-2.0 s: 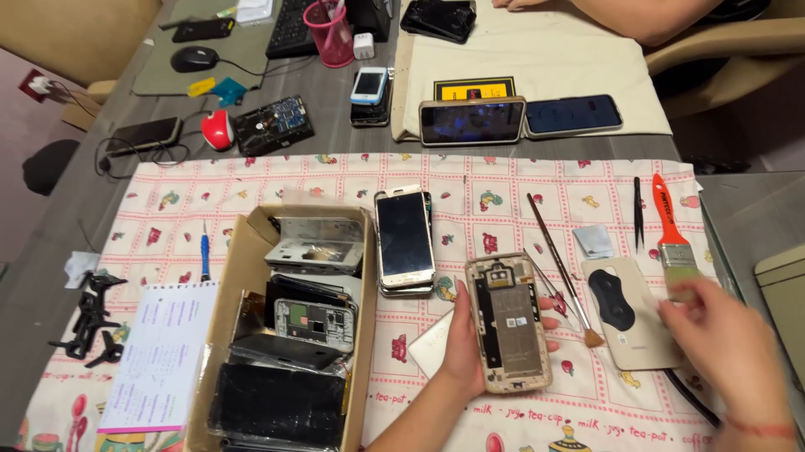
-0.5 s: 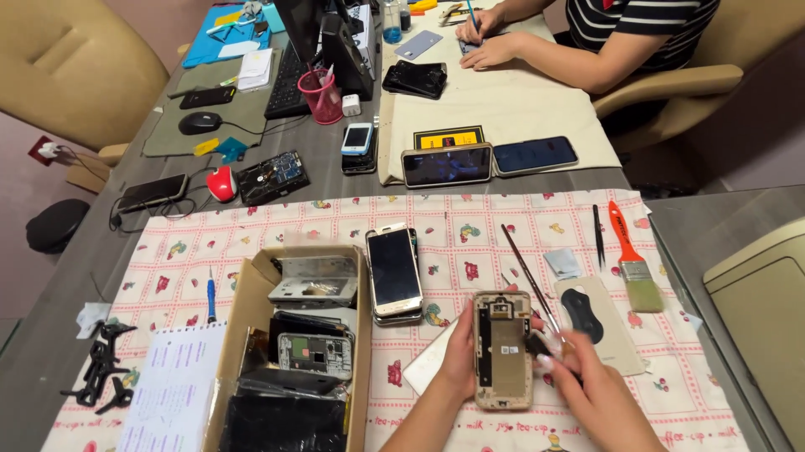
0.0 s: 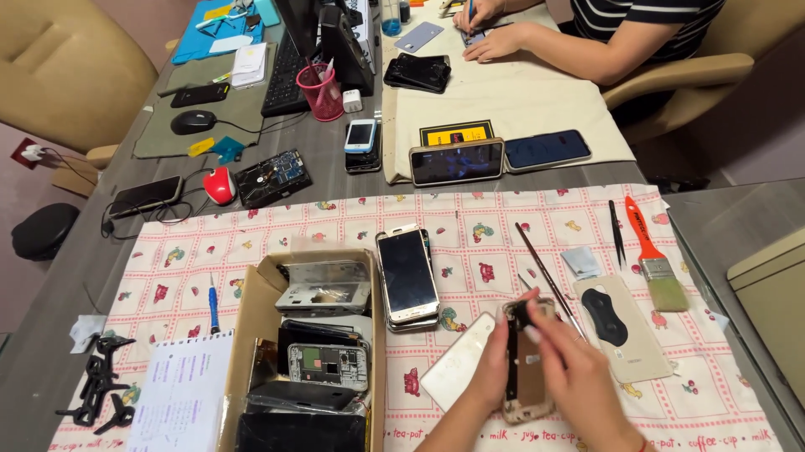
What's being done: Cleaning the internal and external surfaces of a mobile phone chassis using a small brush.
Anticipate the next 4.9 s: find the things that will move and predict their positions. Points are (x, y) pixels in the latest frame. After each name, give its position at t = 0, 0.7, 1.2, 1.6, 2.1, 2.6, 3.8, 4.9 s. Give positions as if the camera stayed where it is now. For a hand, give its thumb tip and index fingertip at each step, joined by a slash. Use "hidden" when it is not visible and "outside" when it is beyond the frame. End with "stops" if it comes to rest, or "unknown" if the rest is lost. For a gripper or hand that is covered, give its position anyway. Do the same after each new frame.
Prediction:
gold opened phone chassis: (527, 360) (521, 356) (525, 360) (525, 361) (495, 342) (499, 342) (505, 347) (532, 367)
small black brush: (546, 344) (564, 346) (562, 340) (532, 370) (556, 399) (560, 397) (562, 394) (564, 361)
left hand: (503, 311)/(538, 293) (483, 314)/(521, 286) (489, 313)/(533, 292) (489, 311)/(535, 292) (448, 302)/(488, 272) (452, 309)/(489, 276) (456, 318)/(492, 283) (496, 332)/(529, 301)
right hand: (542, 342)/(529, 306) (556, 348)/(551, 315) (549, 339)/(544, 304) (521, 372)/(516, 340) (561, 408)/(538, 371) (562, 401)/(545, 364) (563, 390)/(549, 358) (553, 361)/(548, 331)

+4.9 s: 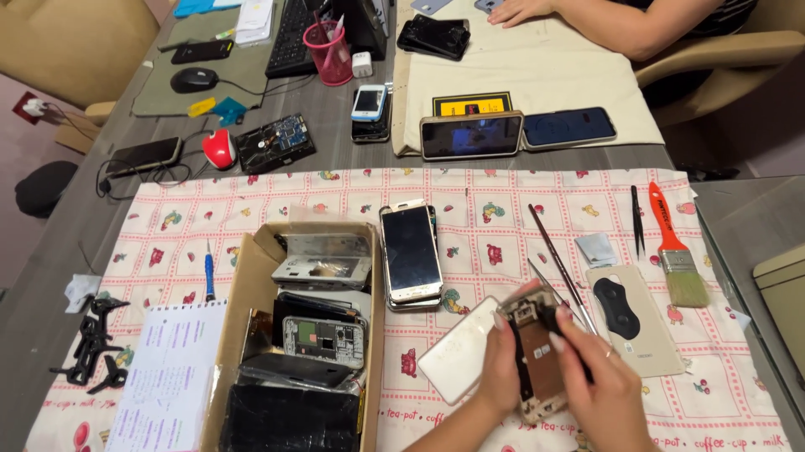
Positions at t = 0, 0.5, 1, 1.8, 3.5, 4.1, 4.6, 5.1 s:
gold opened phone chassis: (538, 355) (500, 327) (503, 327) (519, 339) (518, 333) (511, 338) (516, 340) (522, 342)
small black brush: (572, 350) (567, 370) (574, 369) (520, 358) (512, 350) (549, 331) (557, 321) (549, 334)
left hand: (502, 316)/(540, 286) (460, 310)/(489, 265) (458, 309)/(495, 269) (476, 312)/(519, 271) (470, 305)/(514, 271) (466, 306)/(515, 268) unknown
right hand: (560, 350)/(557, 318) (563, 375)/(551, 341) (575, 383)/(558, 343) (519, 361)/(506, 330) (516, 353)/(498, 338) (536, 330)/(531, 301) (543, 320)/(540, 290) (532, 326)/(528, 303)

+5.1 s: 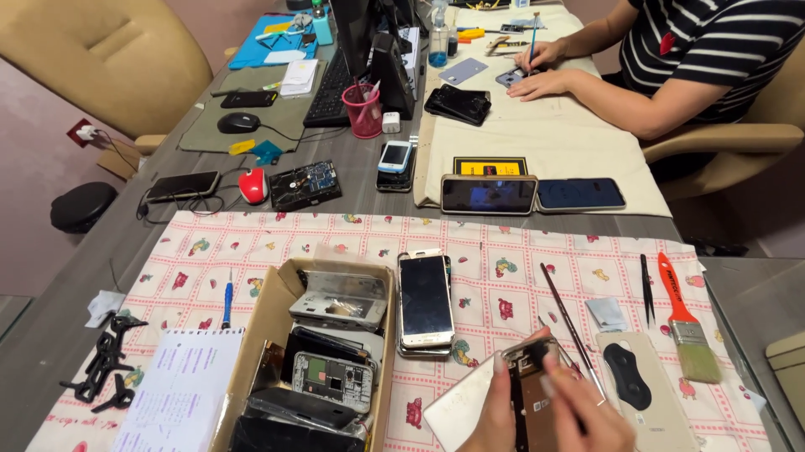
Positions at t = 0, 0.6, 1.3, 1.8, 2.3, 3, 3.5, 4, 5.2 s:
gold opened phone chassis: (537, 401) (534, 394) (535, 397) (517, 384) (527, 385) (499, 377) stops
small black brush: (563, 395) (537, 407) (572, 387) (519, 427) (533, 396) hidden hidden outside outside
left hand: (499, 359)/(543, 335) (496, 350)/(537, 324) (499, 353)/(539, 328) (472, 345)/(515, 315) (490, 352)/(528, 322) (444, 343)/(489, 306) (447, 351)/(489, 310) (451, 356)/(493, 316) (451, 356)/(489, 316)
right hand: (547, 386)/(544, 361) (530, 400)/(522, 377) (554, 379)/(552, 357) (521, 434)/(518, 401) (519, 394)/(516, 368) unknown

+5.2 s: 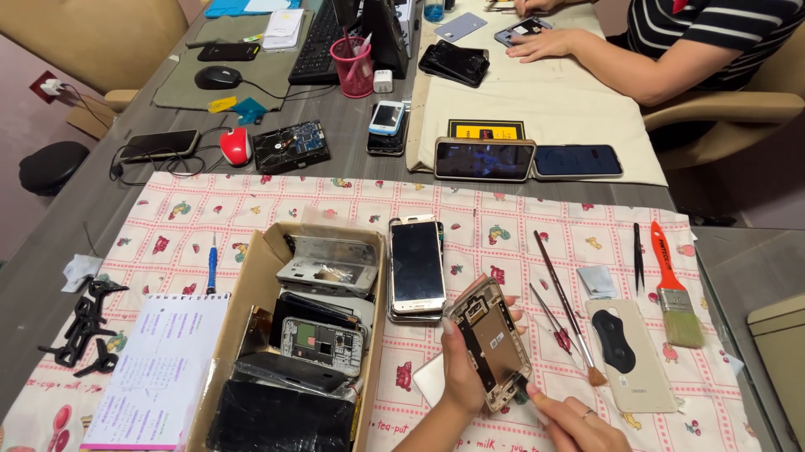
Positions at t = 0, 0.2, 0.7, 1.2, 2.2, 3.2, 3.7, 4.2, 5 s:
gold opened phone chassis: (492, 344) (493, 342) (517, 363) (513, 363) (514, 365) (522, 367) (511, 356) (525, 369) (497, 341)
small black brush: (546, 414) (518, 421) (528, 372) (523, 370) (537, 360) (561, 354) (553, 354) (531, 364) (522, 435)
left hand: (444, 321)/(483, 282) (446, 322)/(486, 282) (480, 339)/(521, 308) (472, 338)/(532, 324) (471, 332)/(535, 317) (483, 326)/(537, 307) (469, 313)/(529, 301) (487, 322)/(553, 331) (470, 320)/(498, 287)
right hand: (553, 408)/(532, 385) (537, 434)/(509, 399) (515, 373)/(504, 340) (520, 374)/(507, 344) (532, 366)/(518, 338) (550, 354)/(542, 325) (549, 359)/(540, 333) (522, 366)/(516, 335) (526, 445)/(515, 412)

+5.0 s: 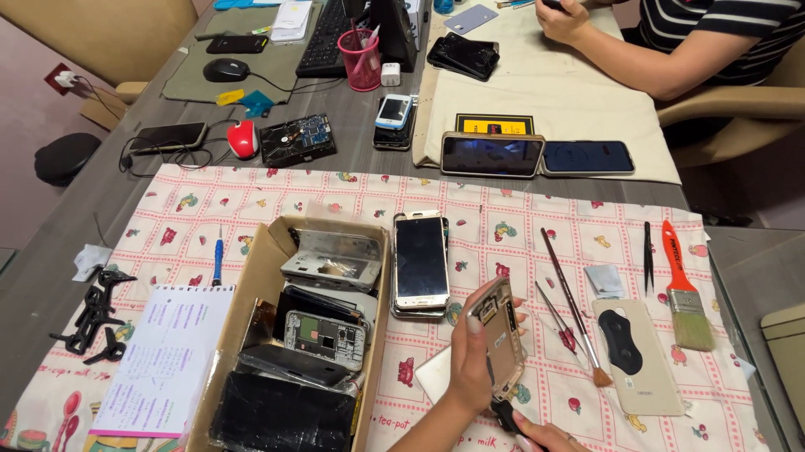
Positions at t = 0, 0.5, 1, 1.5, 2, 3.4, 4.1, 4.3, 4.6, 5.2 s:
gold opened phone chassis: (499, 340) (499, 344) (501, 347) (533, 375) (525, 369) (516, 360) (482, 336) (482, 335) (489, 339) (494, 346)
small black brush: (523, 434) (550, 402) (547, 415) (575, 357) (527, 375) (525, 422) (525, 434) (524, 423) (552, 391) (554, 393)
left hand: (472, 319)/(502, 286) (477, 332)/(502, 287) (473, 333)/(503, 290) (504, 334)/(549, 318) (484, 334)/(554, 335) (471, 316)/(536, 310) (427, 314)/(500, 296) (426, 315)/(499, 294) (439, 312)/(507, 296) (449, 312)/(519, 305)
right hand: (527, 445)/(516, 411) (558, 406)/(538, 379) (559, 413)/(536, 389) (569, 359)/(561, 329) (528, 382)/(518, 352) (524, 410)/(513, 382) (511, 422)/(499, 395) (531, 426)/(513, 393) (554, 390)/(540, 362) (549, 394)/(542, 362)

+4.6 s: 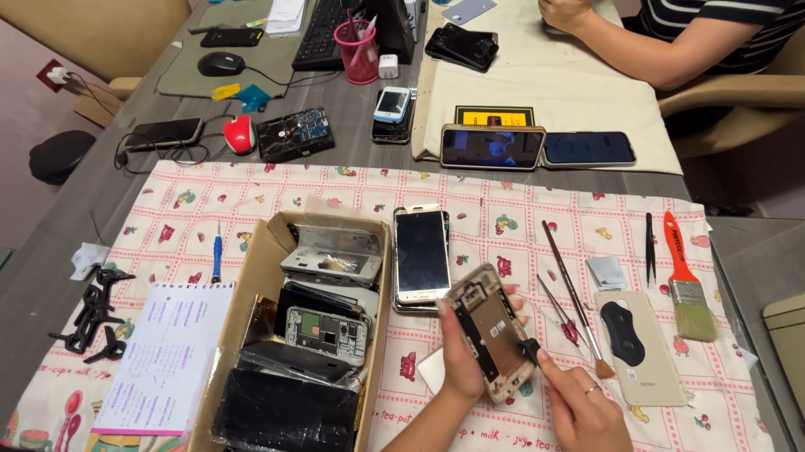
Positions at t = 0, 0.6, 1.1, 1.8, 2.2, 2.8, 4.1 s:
gold opened phone chassis: (492, 331) (496, 339) (499, 335) (501, 336) (501, 337) (502, 338) (530, 367)
small black brush: (555, 383) (557, 385) (599, 396) (626, 408) (624, 413) (622, 406) (584, 363)
left hand: (441, 305)/(509, 289) (451, 305)/(521, 297) (450, 303)/(517, 293) (460, 299)/(516, 290) (461, 300)/(518, 292) (463, 301)/(513, 286) (492, 304)/(566, 319)
right hand: (557, 382)/(543, 354) (552, 386)/(545, 355) (590, 386)/(573, 368) (658, 371)/(623, 415) (631, 374)/(635, 417) (631, 377)/(621, 411) (562, 361)/(549, 325)

